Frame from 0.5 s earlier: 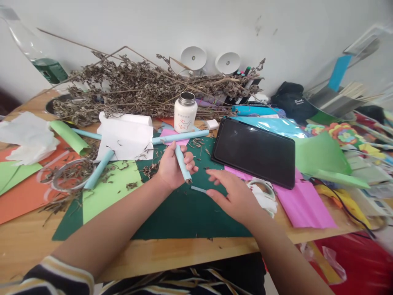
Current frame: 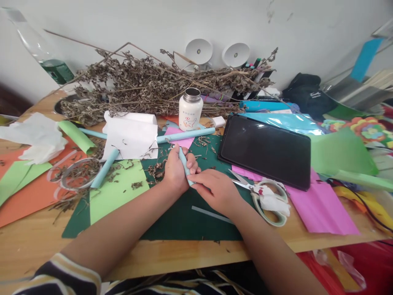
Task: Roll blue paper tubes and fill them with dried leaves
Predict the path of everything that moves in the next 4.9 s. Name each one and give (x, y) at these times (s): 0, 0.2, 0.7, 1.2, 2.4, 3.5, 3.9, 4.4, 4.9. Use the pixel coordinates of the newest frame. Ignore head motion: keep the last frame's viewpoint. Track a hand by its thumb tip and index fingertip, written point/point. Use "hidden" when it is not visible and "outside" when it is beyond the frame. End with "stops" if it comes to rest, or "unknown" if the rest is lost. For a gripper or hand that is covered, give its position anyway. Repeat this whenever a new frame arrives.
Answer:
short light blue paper tube: (185, 166) (185, 166) (192, 168) (236, 192) (219, 200) (209, 212) (209, 212) (210, 211) (210, 209)
translucent white plastic stick: (220, 217) (220, 217) (220, 217) (220, 217) outside (255, 220) (254, 220) (256, 222) (264, 221)
left hand: (179, 146)/(186, 154) (179, 146)/(185, 154) (186, 152)/(193, 159) (226, 207)/(219, 180) (237, 214)/(210, 209) (218, 220)/(202, 209) (219, 223)/(202, 210) stops
right hand: (195, 183)/(187, 180) (195, 184)/(187, 179) (203, 185)/(190, 178) (237, 195)/(225, 193) (315, 174)/(293, 181) (229, 221)/(220, 213) (224, 217)/(220, 215) (227, 220)/(220, 214) (235, 219)/(227, 211)

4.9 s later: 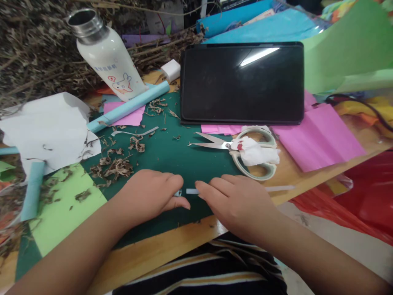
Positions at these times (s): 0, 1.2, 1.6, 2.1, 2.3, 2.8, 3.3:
short light blue paper tube: (177, 193) (173, 197) (173, 197) (174, 196) (176, 196) (180, 191) (136, 226)
translucent white plastic stick: (239, 189) (240, 188) (230, 189) (229, 195) (231, 194) (230, 190) (265, 177)
left hand: (190, 207)/(169, 195) (178, 192)/(166, 196) (172, 196)/(164, 198) (175, 195)/(167, 197) (175, 193)/(168, 196) (175, 191)/(170, 194) (174, 212)/(154, 223)
right hand: (208, 195)/(198, 188) (208, 193)/(203, 189) (196, 200)/(194, 198) (194, 200)/(189, 196) (195, 200)/(189, 198) (192, 195)/(187, 194) (255, 178)/(242, 166)

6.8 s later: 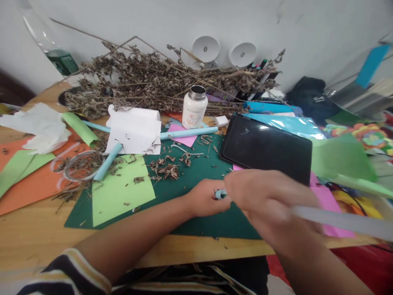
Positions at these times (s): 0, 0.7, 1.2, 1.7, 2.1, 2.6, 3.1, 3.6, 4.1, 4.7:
short light blue paper tube: hidden hidden hidden (223, 193) (224, 194) (224, 193) (216, 187) (204, 172) (197, 163) (154, 164)
translucent white plastic stick: (310, 214) hidden hidden (270, 164) (212, 172) stops
dried leaf sprig: (168, 170) (168, 170) (168, 170) (168, 170) (168, 170) (174, 167) (226, 177) (220, 166) (218, 161) (213, 168)

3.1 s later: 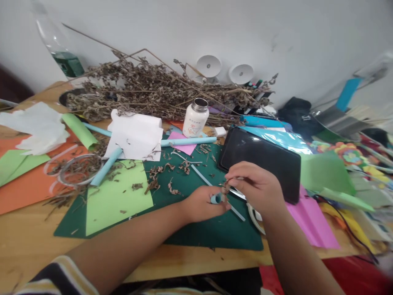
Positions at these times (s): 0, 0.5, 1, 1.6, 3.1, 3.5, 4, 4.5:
short light blue paper tube: (216, 198) (206, 182) (200, 173) (160, 173) (168, 175) stops
dried leaf sprig: (226, 188) (221, 178) (219, 172) (214, 179) (197, 201) (203, 205) stops
left hand: (229, 207)/(217, 207) (223, 186)/(213, 190) (215, 176)/(205, 185) (206, 187)/(194, 171) (160, 157)/(158, 150) (174, 165)/(167, 170) (198, 193)/(194, 181) (189, 189)/(188, 192)
right hand: (227, 180)/(225, 179) (228, 172)/(233, 170) (232, 167)/(232, 169) (220, 171)/(225, 175) (203, 201)/(201, 198) (214, 185)/(208, 176) (210, 183)/(206, 184) (217, 192)/(216, 198)

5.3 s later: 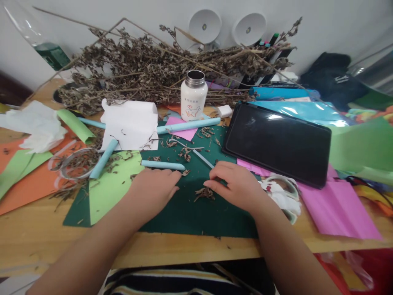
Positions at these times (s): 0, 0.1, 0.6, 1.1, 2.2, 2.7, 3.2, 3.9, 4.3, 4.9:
left hand: (173, 188)/(177, 180) (177, 184)/(180, 174) (188, 184)/(190, 189) (199, 183)/(188, 189) (193, 203)/(194, 208) (195, 182)/(191, 181) (188, 176)/(180, 176) (195, 180)/(190, 181) (186, 174)/(183, 177) (202, 189)/(198, 191)
right hand: (204, 183)/(212, 185) (206, 181)/(208, 181) (196, 191)/(196, 177) (185, 198)/(192, 189) (191, 162)/(190, 159) (192, 182)/(192, 181) (203, 177)/(203, 177) (194, 193)/(194, 176) (206, 176)/(202, 179) (204, 184)/(200, 184)

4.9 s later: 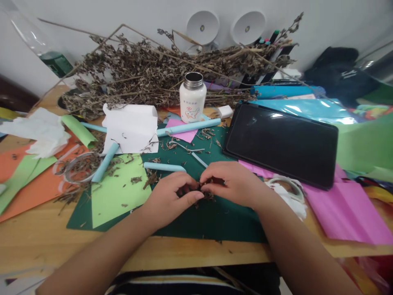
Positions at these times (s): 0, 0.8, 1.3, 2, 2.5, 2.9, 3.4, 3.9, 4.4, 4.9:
short light blue paper tube: (165, 167) (165, 167) (168, 169) (93, 147) (167, 178) (185, 185) (179, 178) (189, 190) (193, 211) (189, 194)
dried leaf clump with stem: (152, 178) (152, 178) (151, 178) (151, 177) (199, 181) (205, 186) (203, 190) (215, 185) (204, 187) (199, 186)
left hand: (201, 192)/(198, 193) (153, 153)/(155, 150) (169, 172)/(167, 169) (120, 143)/(117, 147) (181, 185)/(179, 172) (192, 186)/(193, 187) (195, 181)/(192, 183) (198, 199)/(195, 190) (205, 211)/(201, 222) (196, 198)/(186, 209)
right hand: (204, 186)/(200, 187) (209, 182)/(197, 186) (192, 159)/(199, 166) (154, 173)/(154, 171) (204, 174)/(204, 175) (213, 180)/(210, 180) (204, 194)/(189, 185) (220, 172)/(212, 181) (204, 187)/(214, 189) (200, 201)/(197, 196)

